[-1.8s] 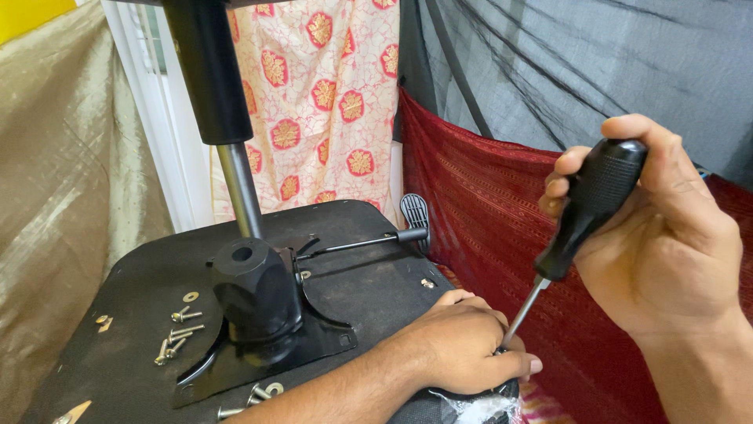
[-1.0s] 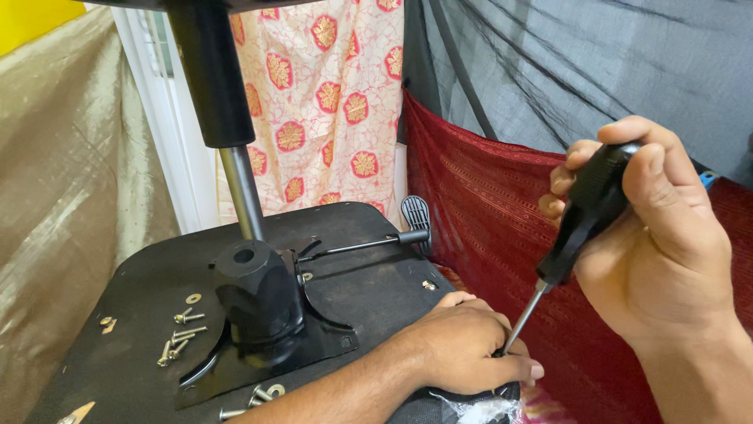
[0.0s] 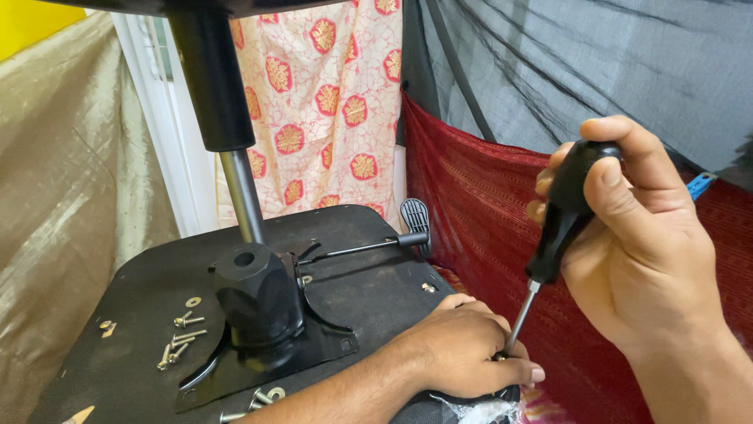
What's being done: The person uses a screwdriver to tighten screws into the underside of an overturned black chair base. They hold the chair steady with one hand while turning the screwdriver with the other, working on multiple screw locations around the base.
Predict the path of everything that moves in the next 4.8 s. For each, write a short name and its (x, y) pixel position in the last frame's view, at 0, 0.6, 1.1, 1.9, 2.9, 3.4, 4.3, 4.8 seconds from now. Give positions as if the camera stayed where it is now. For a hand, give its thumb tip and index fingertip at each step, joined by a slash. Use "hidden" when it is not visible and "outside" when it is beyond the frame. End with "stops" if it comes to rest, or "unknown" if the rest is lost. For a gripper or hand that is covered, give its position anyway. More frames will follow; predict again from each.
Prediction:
black-handled screwdriver: (560, 228) (556, 227) (552, 226) (538, 247) (556, 230) (561, 228) (580, 225) (541, 241)
left hand: (536, 382)/(518, 382) (535, 379)/(519, 382) (536, 382)/(519, 385) (534, 418)/(510, 399) (496, 400)/(461, 351) (495, 412)/(471, 358) (491, 408)/(499, 390) (492, 409)/(497, 387)
right hand: (607, 164)/(591, 136) (576, 180)/(579, 131) (616, 166)/(573, 123) (572, 190)/(547, 151) (594, 173)/(570, 134) (612, 167)/(589, 121) (636, 166)/(631, 134) (573, 180)/(580, 121)

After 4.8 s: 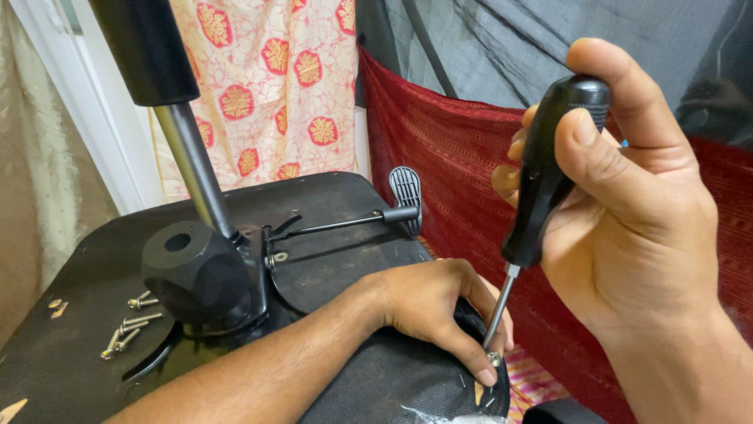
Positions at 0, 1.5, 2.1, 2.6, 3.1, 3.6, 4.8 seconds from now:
left hand: (483, 383)/(487, 360) (482, 380)/(488, 360) (481, 381)/(496, 360) (499, 398)/(503, 369) (522, 410)/(505, 387) (524, 411)/(511, 391) (516, 392)/(518, 386)
right hand: (578, 125)/(584, 54) (590, 137)/(578, 74) (599, 138)/(591, 83) (645, 101)/(565, 59) (634, 87)/(579, 58) (607, 113)/(568, 78) (640, 93)/(593, 79)

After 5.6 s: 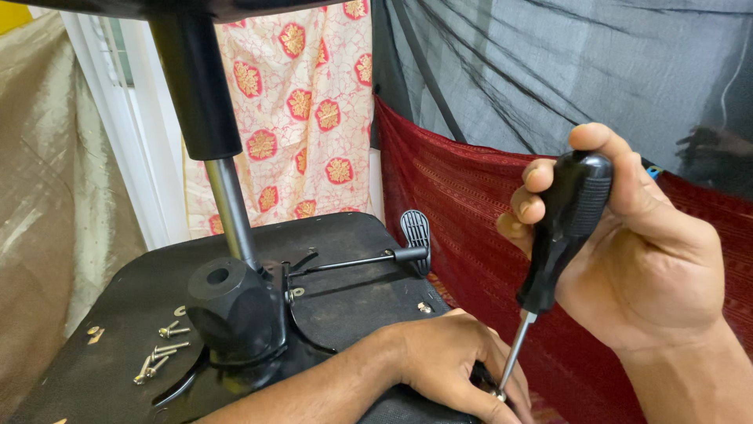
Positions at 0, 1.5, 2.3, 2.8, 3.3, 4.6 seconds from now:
left hand: outside/(513, 421) outside/(503, 393) outside/(526, 407) outside/(527, 406) outside/(521, 412) outside/(504, 416)
right hand: (632, 165)/(583, 142) (624, 170)/(578, 143) (629, 161)/(580, 134) (633, 164)/(583, 135) (610, 184)/(573, 159) (603, 179)/(587, 160)

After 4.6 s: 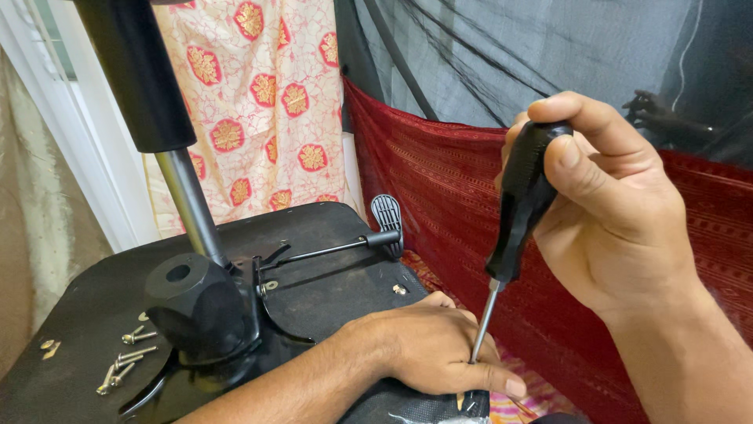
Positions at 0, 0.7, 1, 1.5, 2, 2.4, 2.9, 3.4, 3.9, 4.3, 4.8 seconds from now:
left hand: (518, 397)/(485, 391) (512, 396)/(502, 395) (511, 385)/(497, 391) (509, 387)/(501, 385) (509, 382)/(507, 392) (501, 410)/(504, 400) (506, 404)/(500, 393) (503, 400)/(492, 383) (491, 407)/(497, 393) (474, 389)/(487, 382) (479, 398)/(464, 375)
right hand: (560, 147)/(545, 130) (591, 124)/(551, 108) (602, 123)/(552, 113) (606, 124)/(567, 111) (598, 125)/(560, 116) (568, 139)/(552, 129) (588, 129)/(544, 104) (576, 134)/(539, 111) (572, 142)/(547, 125) (601, 132)/(554, 129) (597, 128)/(545, 123)

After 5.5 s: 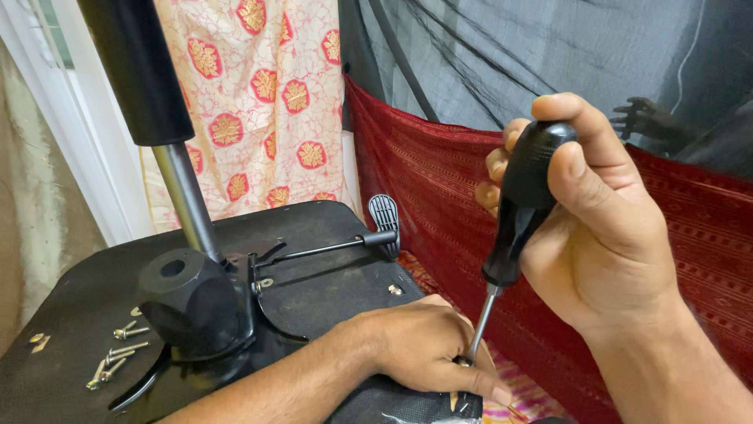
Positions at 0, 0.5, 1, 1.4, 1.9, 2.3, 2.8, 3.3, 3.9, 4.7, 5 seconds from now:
left hand: (498, 400)/(479, 386) (498, 407)/(482, 398) (493, 406)/(490, 396) (495, 407)/(491, 398) (495, 407)/(495, 396) (496, 404)/(498, 389) (497, 397)/(489, 386) stops
right hand: (574, 148)/(544, 106) (578, 154)/(547, 120) (560, 153)/(535, 115) (569, 141)/(518, 112) (593, 134)/(536, 121) (581, 140)/(549, 128) (593, 134)/(548, 116) (594, 155)/(546, 137) (601, 136)/(560, 127) (555, 144)/(553, 118) (601, 130)/(553, 100)

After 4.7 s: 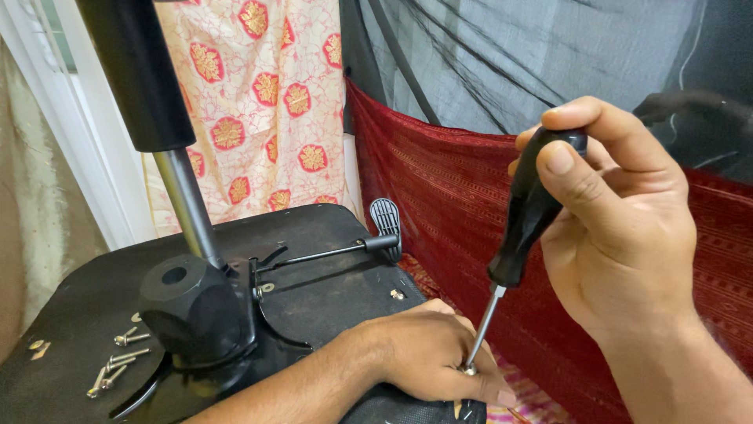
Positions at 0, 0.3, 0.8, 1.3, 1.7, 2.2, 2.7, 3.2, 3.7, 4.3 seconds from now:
left hand: (500, 401)/(490, 397) (500, 406)/(489, 398) (500, 404)/(488, 396) (499, 407)/(489, 395) (500, 407)/(483, 398) (515, 393)/(489, 395) (508, 413)/(501, 403) (511, 406)/(488, 402) (506, 410)/(488, 404) (510, 406)/(509, 385)
right hand: (554, 155)/(553, 129) (598, 141)/(552, 112) (595, 136)/(553, 105) (577, 141)/(542, 107) (565, 153)/(551, 124) (555, 163)/(538, 129) (595, 152)/(547, 135) (597, 146)/(560, 143) (604, 151)/(570, 143) (598, 169)/(558, 128)

